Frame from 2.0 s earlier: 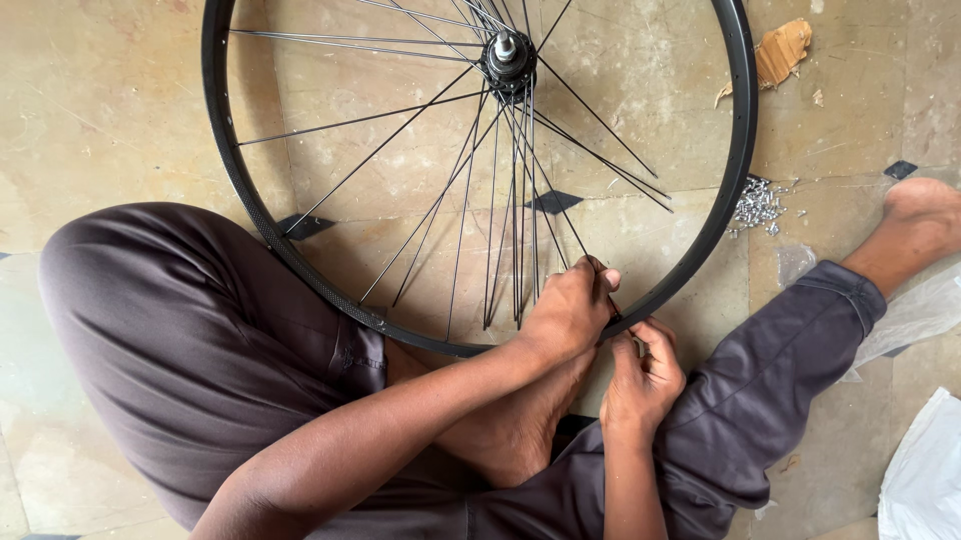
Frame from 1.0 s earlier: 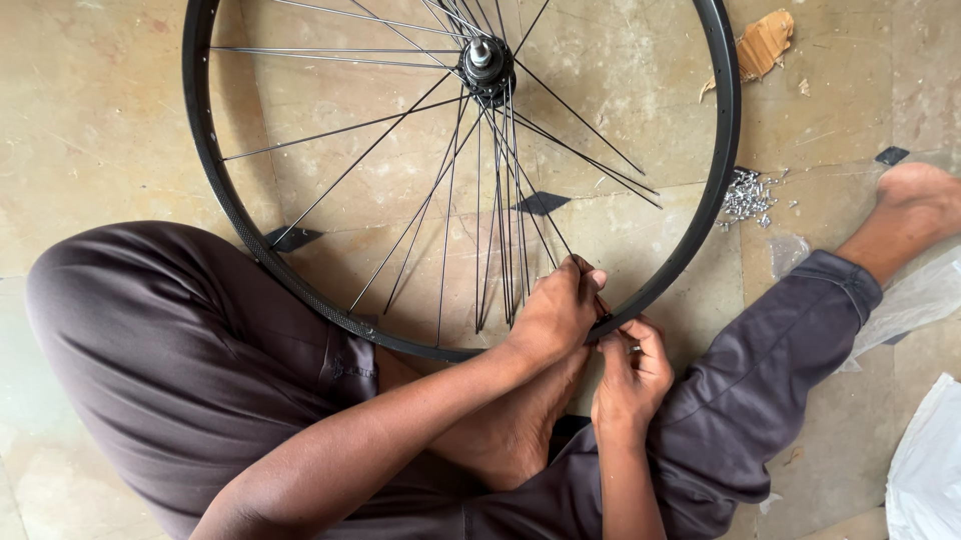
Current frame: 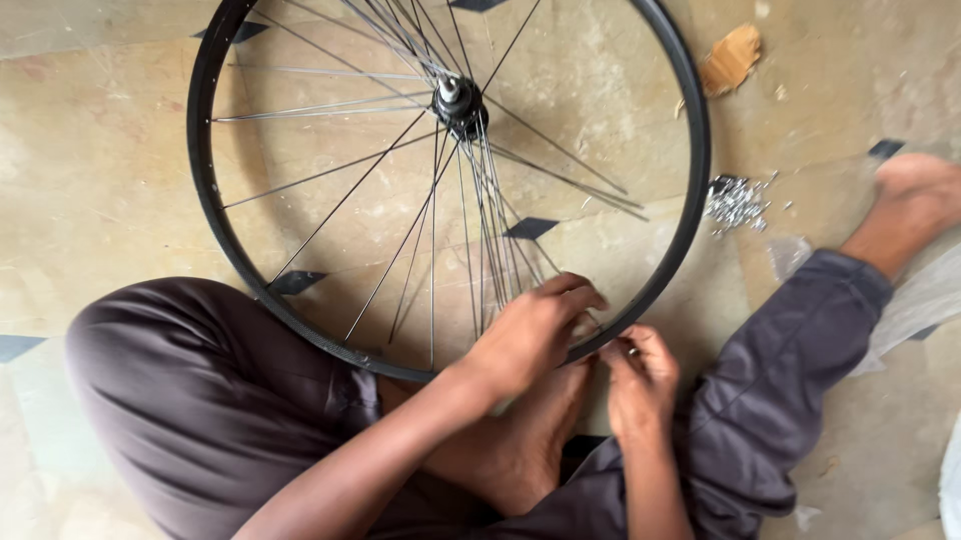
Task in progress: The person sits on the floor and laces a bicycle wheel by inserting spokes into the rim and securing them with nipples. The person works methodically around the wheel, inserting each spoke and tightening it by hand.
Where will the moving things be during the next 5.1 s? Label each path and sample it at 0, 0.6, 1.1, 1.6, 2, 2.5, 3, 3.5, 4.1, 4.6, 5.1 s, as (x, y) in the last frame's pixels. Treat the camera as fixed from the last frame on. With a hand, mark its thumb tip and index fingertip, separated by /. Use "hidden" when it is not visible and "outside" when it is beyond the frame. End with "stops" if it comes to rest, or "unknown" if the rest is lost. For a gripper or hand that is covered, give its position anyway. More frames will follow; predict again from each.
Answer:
black spoked bicycle wheel: (452, 114) (464, 119) (464, 115) (460, 118) (455, 115) (455, 114) (452, 119) (451, 117) (442, 119) (462, 142) (467, 140)
left hand: (584, 325)/(598, 306) (601, 326)/(609, 302) (594, 331)/(608, 305) (599, 322)/(613, 305) (595, 326)/(606, 307) (591, 320)/(605, 290) (591, 318)/(602, 289) (586, 316)/(595, 294) (555, 317)/(566, 301) (502, 365)/(521, 337) (516, 211)/(489, 186)
right hand: (606, 345)/(615, 331) (601, 343)/(610, 326) (599, 342)/(605, 329) (593, 348)/(612, 329) (591, 346)/(609, 329) (590, 344)/(606, 326) (586, 341)/(602, 324) (584, 339)/(597, 322) (569, 339)/(587, 299) (504, 385)/(536, 367) (507, 355)/(525, 365)

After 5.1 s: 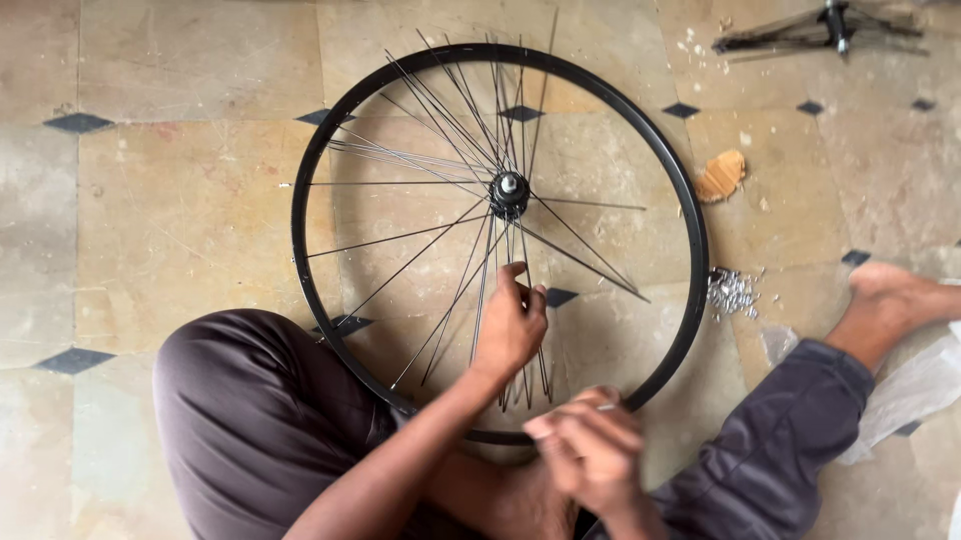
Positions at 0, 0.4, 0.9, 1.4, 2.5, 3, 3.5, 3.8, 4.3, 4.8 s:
left hand: (540, 288)/(518, 264) (544, 310)/(510, 277) (551, 260)/(547, 249) (601, 321)/(611, 328) (539, 429)/(546, 434) (543, 440)/(560, 429) (549, 431)/(556, 431) (542, 443)/(559, 441) (554, 432)/(566, 427) (560, 428)/(572, 433)
right hand: (533, 412)/(548, 424) (565, 254)/(564, 248) (558, 176)/(530, 155) (675, 289)/(675, 279) (562, 473)/(589, 456) (550, 474)/(607, 450) (548, 476)/(609, 446) (548, 473)/(609, 443) (553, 462)/(611, 440) (562, 465)/(628, 437)

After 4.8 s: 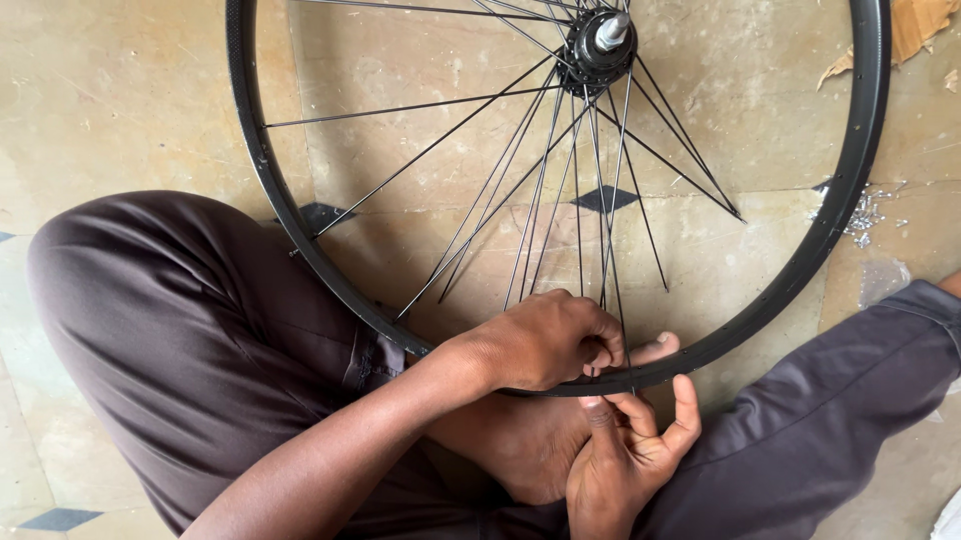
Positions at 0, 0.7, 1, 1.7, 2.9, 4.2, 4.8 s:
black spoked bicycle wheel: (568, 63) (565, 61) (563, 63) (564, 60) (567, 56) (572, 47) (550, 43)
small silver spoke nipple: hidden hidden hidden hidden hidden (702, 346) (674, 345)
left hand: (599, 361)/(612, 367) (602, 360)/(613, 364) (601, 358)/(611, 361) (599, 354)/(608, 355) (595, 349)/(593, 325) (596, 351)/(592, 328) (591, 348)/(590, 335)
right hand: (590, 394)/(675, 372) (596, 392)/(690, 373) (593, 388)/(685, 372) (585, 381)/(664, 361) (588, 376)/(619, 342) (722, 346)/(731, 332) (667, 347)/(715, 322)

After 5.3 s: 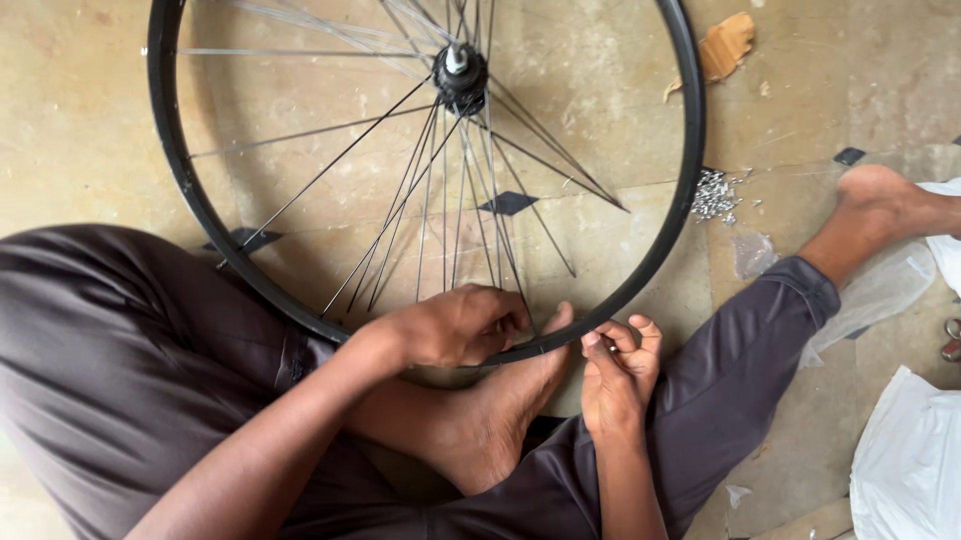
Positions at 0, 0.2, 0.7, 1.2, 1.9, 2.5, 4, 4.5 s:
small silver spoke nipple: (595, 336) (592, 334) hidden hidden hidden hidden (569, 325) hidden
left hand: (511, 340)/(520, 327) (510, 335)/(512, 327) (592, 286)/(590, 276) (580, 292)/(578, 298) (560, 283)/(554, 278) (563, 282)/(552, 276) (564, 313)/(582, 301) (562, 322)/(577, 294)
right hand: (590, 337)/(632, 314) (588, 338)/(631, 313) (580, 332)/(641, 294) (576, 332)/(640, 294) (577, 326)/(633, 292) (579, 323)/(633, 290) (575, 336)/(597, 335) (568, 338)/(576, 323)

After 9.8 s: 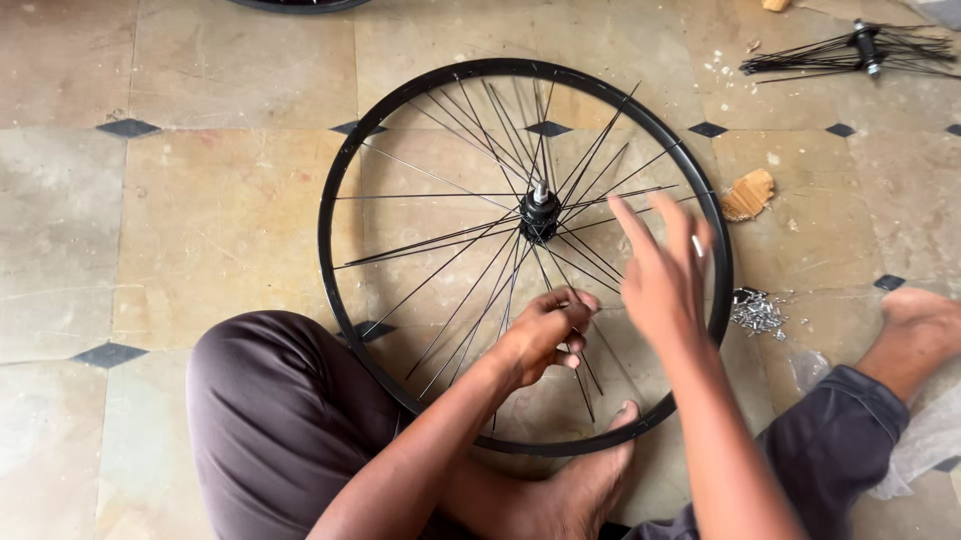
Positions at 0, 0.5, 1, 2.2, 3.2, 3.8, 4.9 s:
small silver spoke nipple: hidden hidden (756, 339) hidden hidden (588, 446) (587, 444)
left hand: (595, 312)/(598, 304) (619, 330)/(635, 315) (569, 432)/(565, 431) (595, 439)/(595, 437) (595, 435)/(597, 436) (596, 427)/(598, 422) (590, 427)/(592, 431)
right hand: (637, 262)/(612, 204) (684, 234)/(652, 214) (755, 325)/(762, 315) (605, 488)/(635, 468) (592, 468)/(633, 463) (594, 461)/(638, 448) (589, 456)/(619, 433)

